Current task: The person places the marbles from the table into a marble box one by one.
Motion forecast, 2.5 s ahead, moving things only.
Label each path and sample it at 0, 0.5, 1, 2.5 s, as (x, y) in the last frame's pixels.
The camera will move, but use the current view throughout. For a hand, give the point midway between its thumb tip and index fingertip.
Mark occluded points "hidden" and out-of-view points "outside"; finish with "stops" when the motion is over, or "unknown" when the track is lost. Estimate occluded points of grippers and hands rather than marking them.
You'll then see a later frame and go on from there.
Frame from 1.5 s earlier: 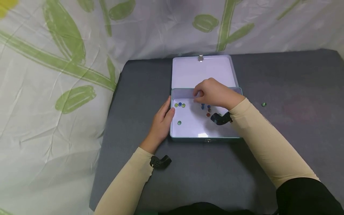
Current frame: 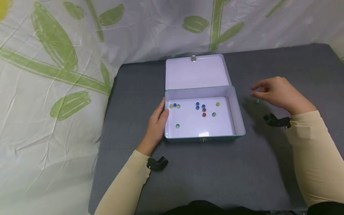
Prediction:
green glass marble: (258, 102) (257, 101) (257, 101) (196, 95)
right hand: (248, 93) (255, 99) (255, 102) (193, 98)

